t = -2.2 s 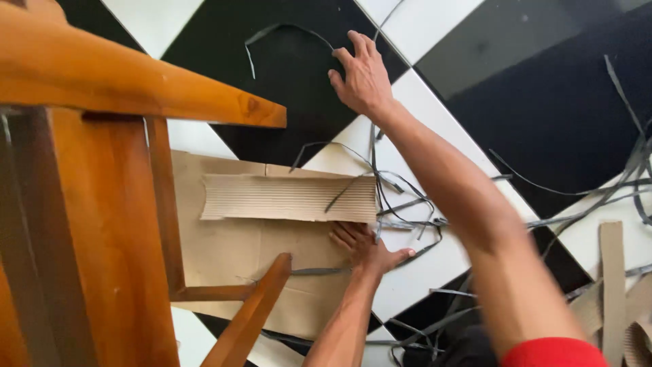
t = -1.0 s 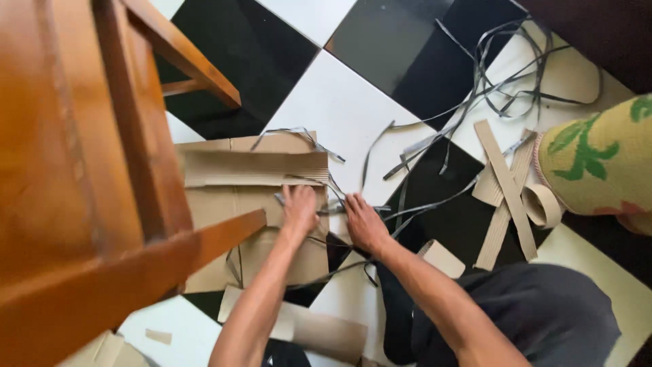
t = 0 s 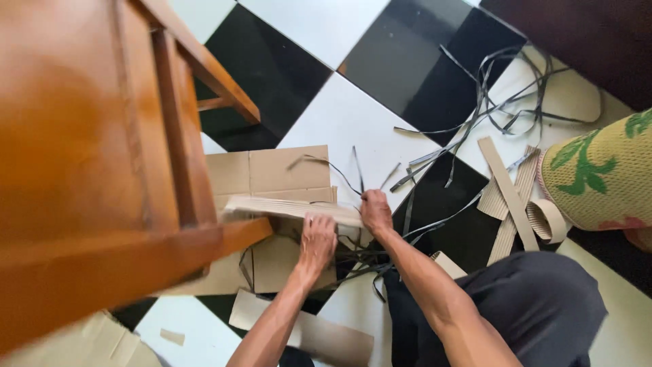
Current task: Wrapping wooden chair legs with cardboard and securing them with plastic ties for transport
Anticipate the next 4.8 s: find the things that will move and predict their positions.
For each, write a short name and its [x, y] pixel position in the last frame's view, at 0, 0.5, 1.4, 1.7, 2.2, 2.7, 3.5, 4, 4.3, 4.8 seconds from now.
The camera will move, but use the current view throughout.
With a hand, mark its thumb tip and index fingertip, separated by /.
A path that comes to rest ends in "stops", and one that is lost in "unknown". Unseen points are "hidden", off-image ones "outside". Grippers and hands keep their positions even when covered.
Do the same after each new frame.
corrugated cardboard strip: [293, 210] [300, 314] [238, 275] [227, 274] [223, 260] [212, 262] [218, 267] [230, 263] [225, 268] [223, 261]
gray plastic tie: [336, 171] [352, 166] [303, 191] [283, 205] [276, 199] [277, 195] [276, 198] [286, 182] [281, 201] [279, 187]
left hand: [333, 237]/[334, 224] [319, 284]/[308, 283] [239, 255]/[240, 256] [233, 248]/[235, 244] [215, 249]/[187, 246] [239, 231]/[200, 229] [241, 232]/[195, 238] [243, 230]/[208, 240] [247, 231]/[222, 235] [243, 229]/[226, 233]
right hand: [364, 204]/[363, 198] [363, 179]/[368, 177] [269, 224]/[264, 207] [260, 240]/[244, 224] [249, 223]/[245, 212] [248, 216]/[242, 206] [243, 230]/[243, 218] [249, 210]/[252, 191] [247, 230]/[239, 211] [250, 223]/[236, 197]

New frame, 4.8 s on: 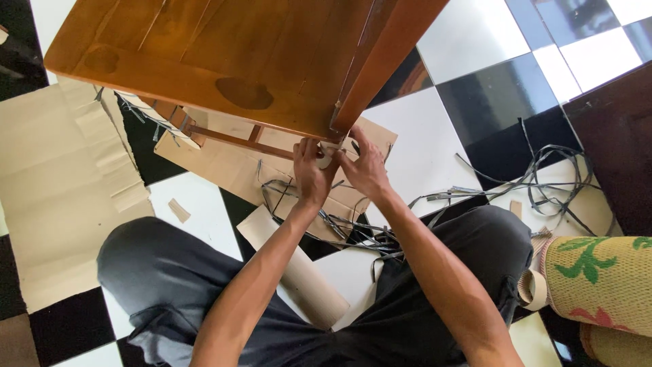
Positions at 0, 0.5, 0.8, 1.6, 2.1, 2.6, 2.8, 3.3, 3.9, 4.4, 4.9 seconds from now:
corrugated cardboard strip: [329, 153] [331, 147] [332, 149] [321, 147] [319, 147] [320, 153] [318, 154] [321, 148] [307, 151] [305, 146] [305, 146]
gray plastic tie: [356, 148] [353, 146] [364, 134] [359, 133] hidden hidden hidden hidden [338, 148] [322, 142] [320, 139]
left hand: [339, 148]/[327, 142] [338, 151]/[331, 136] [341, 149]/[331, 139] [343, 149]/[334, 139] [343, 147]/[334, 138] [352, 148]/[335, 135] [351, 155]/[338, 141] [350, 152]/[327, 130] [336, 149]/[315, 130] [310, 141]/[305, 141] [314, 155]/[308, 154]
right hand: [338, 152]/[342, 125] [331, 147]/[337, 124] [372, 131]/[356, 134] [356, 128]/[350, 126] [364, 134]/[350, 124] [364, 129]/[353, 120] [364, 130]/[353, 120] [359, 131]/[358, 132] [343, 149]/[340, 143] [332, 144]/[339, 136] [327, 141]/[340, 138]

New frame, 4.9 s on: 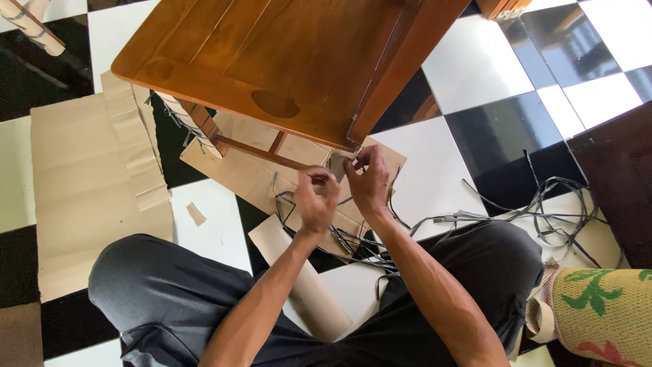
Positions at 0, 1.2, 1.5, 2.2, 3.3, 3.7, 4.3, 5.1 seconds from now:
left hand: [336, 173]/[331, 171] [341, 172]/[344, 169] [344, 175]/[344, 170] [340, 176]/[342, 173] [347, 165]/[331, 154] [344, 176]/[348, 164] [342, 178]/[332, 175] [342, 168]/[343, 172]
right hand: [346, 161]/[360, 159] [353, 167]/[347, 163] [349, 169]/[345, 162] [347, 164]/[345, 163] [344, 171]/[341, 169] [345, 172]/[343, 173] stops

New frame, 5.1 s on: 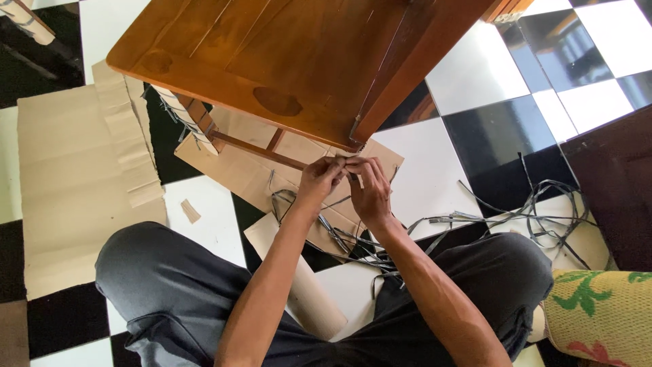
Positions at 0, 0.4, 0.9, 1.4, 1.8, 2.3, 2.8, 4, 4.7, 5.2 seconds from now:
left hand: [343, 163]/[343, 167] [323, 158]/[325, 158] [320, 152]/[320, 153] [343, 159]/[339, 159] [342, 157]/[338, 163] [352, 163]/[348, 160] [349, 165]/[347, 163] [347, 164]/[338, 167] stops
right hand: [345, 168]/[347, 169] [362, 160]/[365, 161] [368, 156]/[369, 160] [358, 159]/[356, 162] [359, 160]/[352, 163] [344, 172]/[342, 174] [354, 163]/[356, 161] [349, 165]/[351, 162] [353, 159]/[359, 158] [351, 160]/[361, 158]

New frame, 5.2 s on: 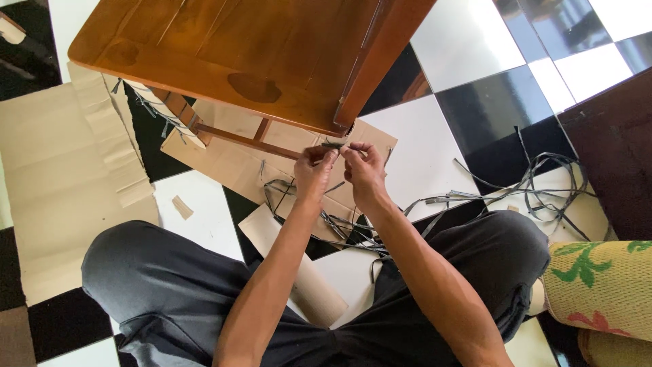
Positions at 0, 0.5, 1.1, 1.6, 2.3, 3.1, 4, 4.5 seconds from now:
right hand: [342, 148]/[353, 145] [344, 150]/[351, 145] [343, 149]/[346, 144] [344, 151]/[342, 146] [341, 150]/[339, 146] [342, 145]/[342, 146] [348, 147]/[346, 148] [350, 146]/[350, 147]

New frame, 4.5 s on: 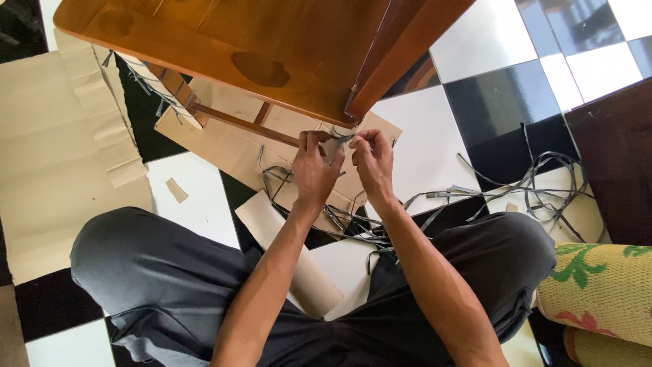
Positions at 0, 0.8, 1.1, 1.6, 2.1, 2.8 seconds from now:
gray plastic tie: [331, 177] [331, 177] [331, 177] [331, 177] [311, 163] [352, 171]
left hand: [342, 148]/[327, 142] [331, 140]/[332, 138] [320, 142]/[314, 135] [303, 194]/[303, 187] [300, 183]/[299, 178] [342, 168]/[324, 150]
right hand: [355, 138]/[354, 139] [355, 138]/[356, 141] [374, 126]/[370, 132] [345, 160]/[347, 162] [339, 170]/[337, 173] [363, 158]/[360, 157]

